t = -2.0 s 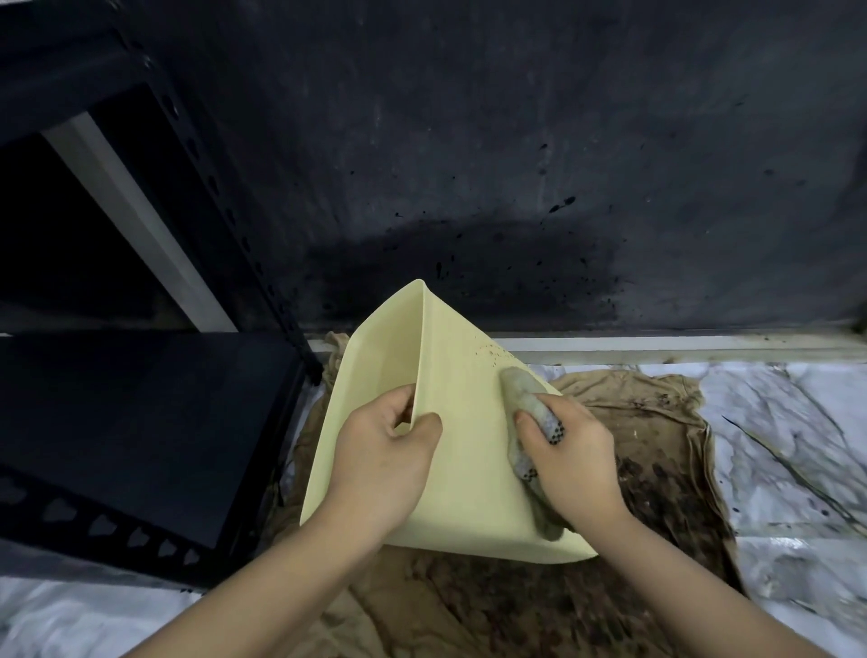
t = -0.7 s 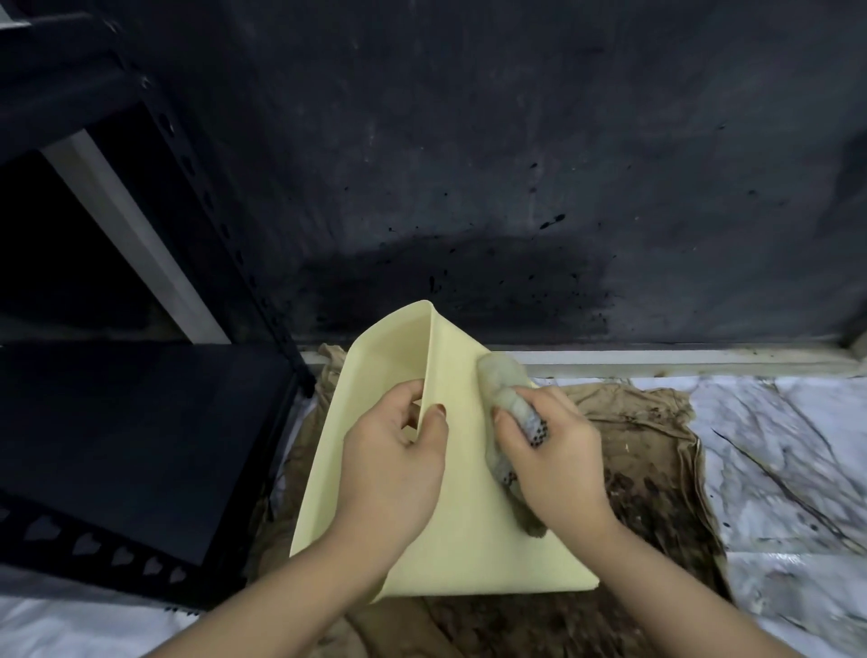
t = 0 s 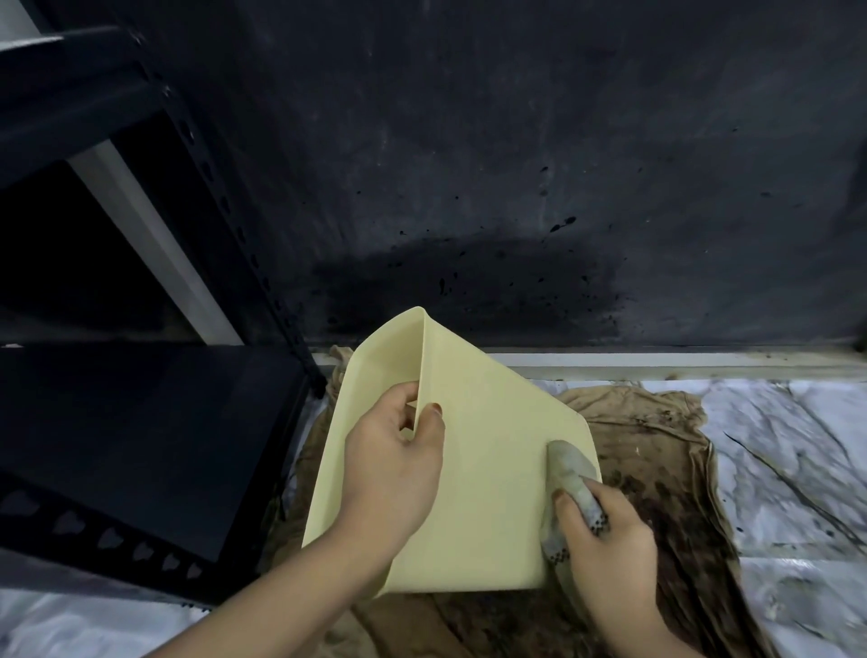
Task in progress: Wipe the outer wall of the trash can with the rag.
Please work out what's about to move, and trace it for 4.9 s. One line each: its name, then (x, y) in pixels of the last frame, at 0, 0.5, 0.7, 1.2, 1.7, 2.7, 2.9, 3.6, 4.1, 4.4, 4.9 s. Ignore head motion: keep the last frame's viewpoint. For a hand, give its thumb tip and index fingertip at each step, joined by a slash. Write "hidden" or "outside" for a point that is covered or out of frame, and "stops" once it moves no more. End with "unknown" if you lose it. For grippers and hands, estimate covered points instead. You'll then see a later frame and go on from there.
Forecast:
pale yellow plastic trash can: (454, 468) (456, 475) (451, 475) (446, 495) (459, 486) (458, 492) (462, 490) (469, 482) (477, 487) (467, 444) (463, 444)
gray-green rag with checkered stripe: (569, 502) (524, 415) (570, 440) (611, 513) (517, 452) (577, 485) (517, 425) (648, 458) (651, 479) (614, 477) (568, 431)
left hand: (432, 400)/(451, 388) (440, 415)/(461, 401) (431, 419)/(456, 399) (418, 380)/(419, 350) (451, 387)/(472, 393) (434, 395)/(464, 387) (448, 404)/(471, 400) (447, 410)/(473, 397) (466, 375)/(454, 387) (478, 381)/(493, 371) (473, 384)/(484, 384)
right hand: (558, 495)/(560, 481) (517, 391)/(515, 401) (571, 414)/(573, 437) (607, 503)/(612, 490) (502, 463)/(497, 438) (567, 493)/(570, 472) (507, 441)/(502, 411) (633, 428)/(636, 445) (643, 460)/(638, 454) (606, 471)/(603, 462) (559, 419)/(546, 412)

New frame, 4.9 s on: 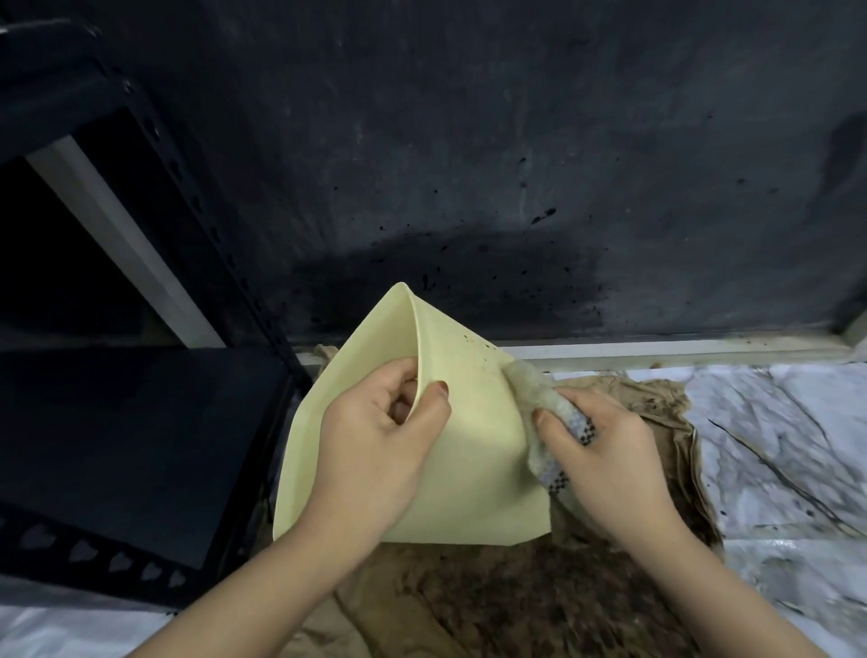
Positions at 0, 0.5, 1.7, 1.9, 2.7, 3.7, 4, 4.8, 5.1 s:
pale yellow plastic trash can: (440, 441) (441, 440) (439, 444) (435, 431) (439, 427) (457, 424) (459, 397) (456, 423) (462, 413)
gray-green rag with checkered stripe: (549, 423) (593, 457) (611, 459) (581, 446) (610, 441) (601, 430) (527, 433) (622, 433) (584, 454)
left hand: (449, 380)/(461, 380) (436, 383)/(456, 374) (410, 383)/(453, 377) (416, 377)/(455, 360) (406, 376)/(440, 363) (431, 386)/(467, 366) (450, 394)/(482, 358) (414, 380)/(427, 373) (435, 367)/(456, 355)
right hand: (540, 412)/(526, 405) (588, 460)/(580, 458) (610, 467)/(607, 460) (572, 457)/(569, 444) (605, 443)/(605, 459) (596, 435)/(596, 444) (521, 455)/(511, 435) (621, 432)/(622, 450) (578, 463)/(575, 448)

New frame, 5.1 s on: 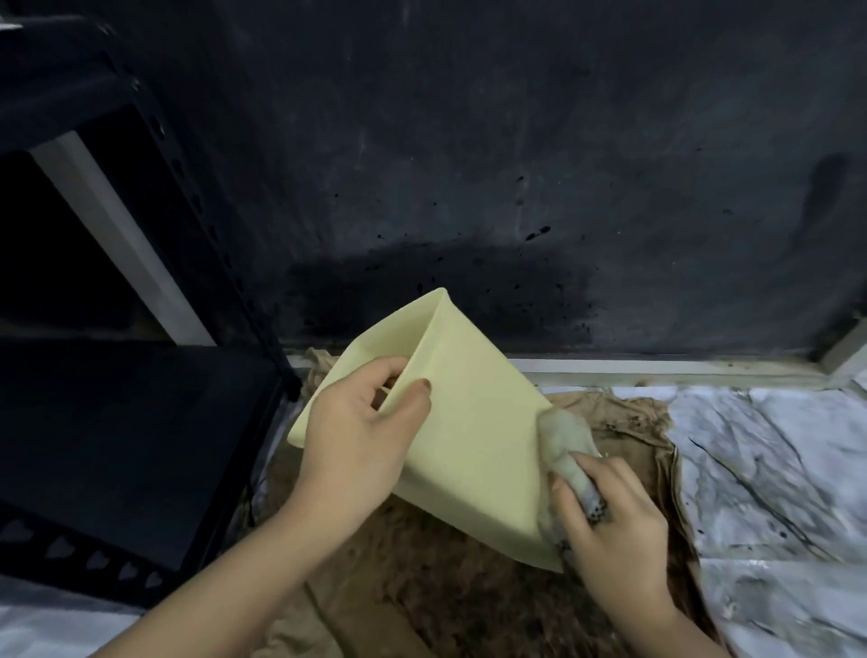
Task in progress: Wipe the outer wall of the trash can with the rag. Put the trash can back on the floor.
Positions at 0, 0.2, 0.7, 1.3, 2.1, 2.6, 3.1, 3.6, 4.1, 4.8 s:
pale yellow plastic trash can: (451, 423) (488, 445) (529, 452) (539, 474) (503, 479) (468, 459) (469, 448) stops
gray-green rag with checkered stripe: (569, 468) (550, 388) (640, 347) (696, 430) (689, 515) (602, 490) (672, 560) outside (663, 487) outside
left hand: (427, 377)/(449, 367) (481, 387)/(502, 379) (526, 411)/(546, 412) (496, 409)/(483, 396) (442, 482)/(427, 496) (392, 477)/(380, 488) (389, 506)/(374, 442) outside (431, 481)/(410, 394) outside
right hand: (562, 477)/(560, 462) (546, 382)/(539, 370) (588, 301)/(594, 312) (645, 372)/(667, 380) (646, 503)/(655, 500) (582, 481)/(593, 499) (619, 476)/(627, 532) outside (586, 421)/(625, 445) outside

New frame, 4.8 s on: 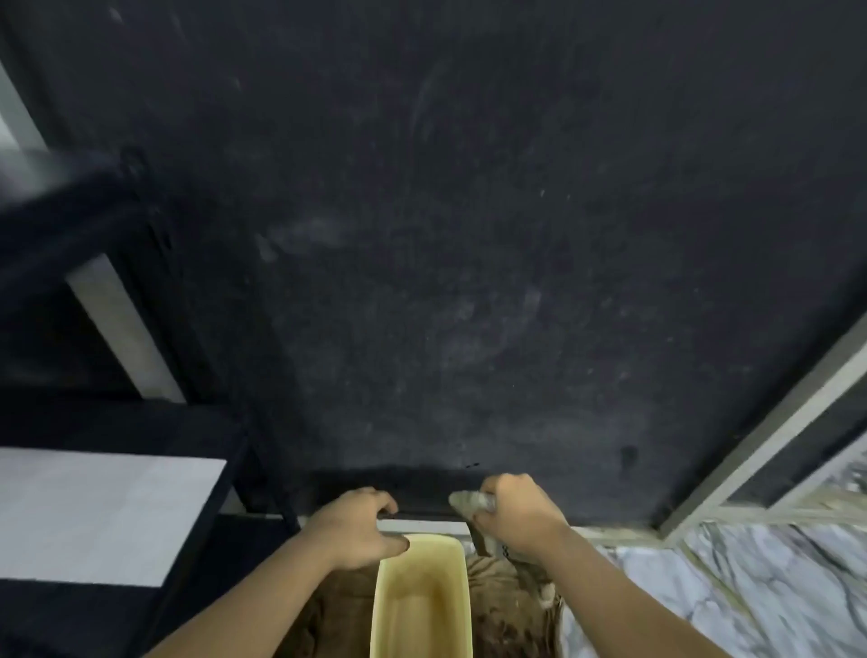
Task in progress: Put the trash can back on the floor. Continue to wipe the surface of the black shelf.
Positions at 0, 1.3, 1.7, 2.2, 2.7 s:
gray-green rag with checkered stripe: (481, 516) (386, 320) outside outside outside
left hand: (409, 541)/(399, 507) (162, 343)/(155, 319) outside outside outside
right hand: (468, 504)/(482, 512) (357, 287)/(362, 312) outside outside outside

